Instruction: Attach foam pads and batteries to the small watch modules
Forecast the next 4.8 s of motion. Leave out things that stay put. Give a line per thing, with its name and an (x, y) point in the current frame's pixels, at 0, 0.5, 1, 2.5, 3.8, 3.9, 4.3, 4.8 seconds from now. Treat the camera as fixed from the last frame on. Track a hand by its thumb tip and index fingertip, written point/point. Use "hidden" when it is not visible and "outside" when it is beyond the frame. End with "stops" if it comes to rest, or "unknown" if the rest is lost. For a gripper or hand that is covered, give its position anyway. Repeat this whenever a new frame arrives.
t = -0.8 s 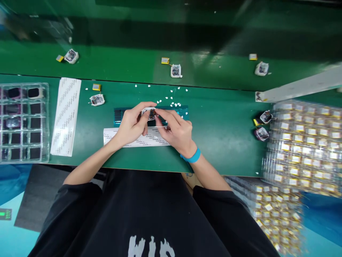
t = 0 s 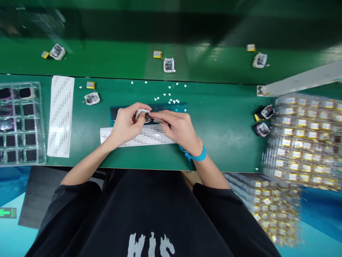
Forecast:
white watch module with wired yellow battery: (143, 116) (147, 119) (148, 121) (152, 120) (164, 139) (164, 138) (165, 138) (167, 137)
metal tweezers: (159, 122) (160, 124) (159, 130) (172, 119) (199, 124) (197, 120) (195, 114) (200, 113)
left hand: (144, 114)/(152, 112) (151, 116)/(152, 117) (152, 119)/(154, 118) (154, 124)/(154, 117) (163, 138)/(169, 136) (163, 138)/(170, 135) (162, 137)/(170, 134) (165, 137)/(173, 136)
right hand: (164, 120)/(146, 117) (159, 113)/(152, 112) (162, 117)/(151, 112) (150, 119)/(155, 121) (186, 122)/(184, 125) (184, 118)/(183, 122) (180, 114)/(180, 123) (194, 108)/(186, 117)

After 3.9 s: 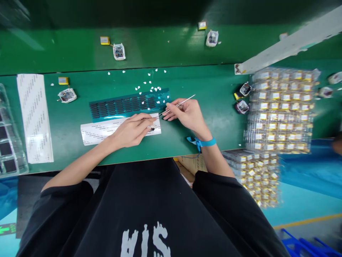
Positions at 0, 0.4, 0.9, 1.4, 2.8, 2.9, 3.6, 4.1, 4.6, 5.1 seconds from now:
white watch module with wired yellow battery: (150, 128) (150, 128) (151, 126) (141, 119) (146, 122) (145, 117) (145, 113) (145, 118) (134, 105) (131, 105)
metal tweezers: (178, 105) (175, 100) (179, 97) (166, 97) (186, 98) (187, 92) (173, 89) (184, 90) (157, 113) (157, 131)
left hand: (148, 128)/(155, 125) (148, 128)/(155, 123) (149, 127)/(157, 125) (150, 127)/(152, 110) (147, 122)/(153, 115) (144, 117)/(148, 113) (143, 113)/(148, 112) (144, 114)/(149, 116) (133, 103)/(133, 103) (135, 104)/(129, 108)
right hand: (164, 104)/(166, 110) (160, 101)/(164, 111) (171, 92)/(168, 104) (152, 96)/(153, 108) (168, 96)/(158, 107) (168, 90)/(159, 101) (159, 91)/(156, 101) (170, 85)/(163, 82) (150, 117)/(140, 115) (143, 124)/(133, 123)

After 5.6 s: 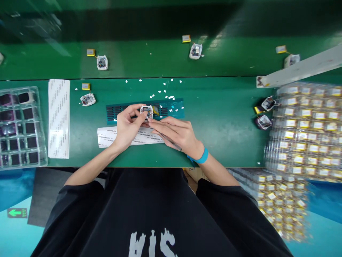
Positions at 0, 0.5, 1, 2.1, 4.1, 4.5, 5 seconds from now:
white watch module with wired yellow battery: (146, 112) (146, 112) (148, 115) (149, 117) (75, 61) stops
white watch module with wired yellow battery: outside outside outside outside outside (75, 66) (79, 59)
metal tweezers: (167, 138) (171, 134) (174, 134) (175, 131) (196, 116) (197, 116) (206, 98)
left hand: (150, 112)/(146, 108) (150, 112)/(147, 105) (152, 114)/(149, 108) (155, 118)/(151, 111) unknown
right hand: (155, 132)/(146, 125) (157, 130)/(150, 123) (158, 132)/(150, 126) (161, 131)/(152, 129) (183, 110)/(175, 105) (184, 110)/(175, 106) (199, 96)/(182, 96)

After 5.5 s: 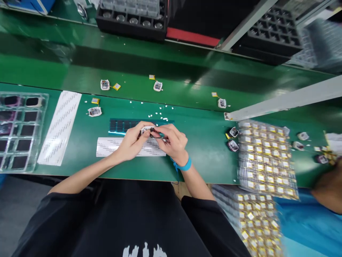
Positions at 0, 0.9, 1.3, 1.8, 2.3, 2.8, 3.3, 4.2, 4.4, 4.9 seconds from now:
white watch module with wired yellow battery: (147, 131) (143, 132) (144, 132) (146, 134) (146, 135) (147, 135) (158, 149) (158, 147) (158, 147) (154, 140)
metal tweezers: (161, 137) (156, 138) (159, 134) (155, 137) (154, 142) (166, 130) (184, 142) (181, 135) (187, 131) (178, 132)
left hand: (152, 131)/(155, 128) (149, 130)/(150, 134) (148, 130)/(148, 130) (149, 132)/(146, 131) (150, 132)/(145, 132) (153, 136)/(150, 132) (158, 149)/(160, 146) (158, 146)/(160, 145) (159, 147)/(160, 146) (161, 148)/(161, 137)
right hand: (154, 132)/(151, 130) (158, 132)/(148, 128) (159, 127)/(150, 120) (157, 129)/(148, 128) (157, 135)/(146, 130) (152, 130)/(149, 132) (183, 137)/(171, 145) (177, 132)/(173, 139) (186, 128)/(179, 134) (173, 126)/(163, 134)

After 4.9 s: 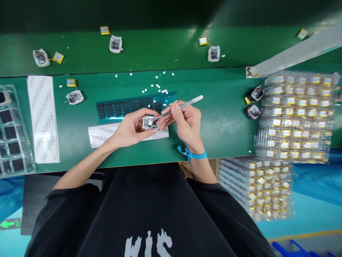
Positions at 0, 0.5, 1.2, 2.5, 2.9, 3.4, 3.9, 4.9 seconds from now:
white watch module with wired yellow battery: (150, 123) (150, 123) (149, 122) (155, 113) (155, 113) (116, 85) (121, 93) (131, 101)
metal tweezers: (180, 107) (176, 106) (176, 108) (182, 98) (177, 98) (167, 104) (158, 122) (155, 127)
left hand: (160, 131)/(159, 117) (159, 132)/(158, 118) (153, 129)/(159, 117) (151, 110)/(155, 112) (153, 113)/(157, 113) (116, 85)/(117, 89) (121, 94)/(114, 96) (134, 98)/(127, 103)
right hand: (172, 101)/(161, 113) (167, 101)/(159, 114) (168, 105)/(160, 117) (176, 96)/(167, 104) (174, 98)/(167, 95) (160, 100)/(154, 91) (150, 119)/(140, 113) (145, 124)/(134, 120)

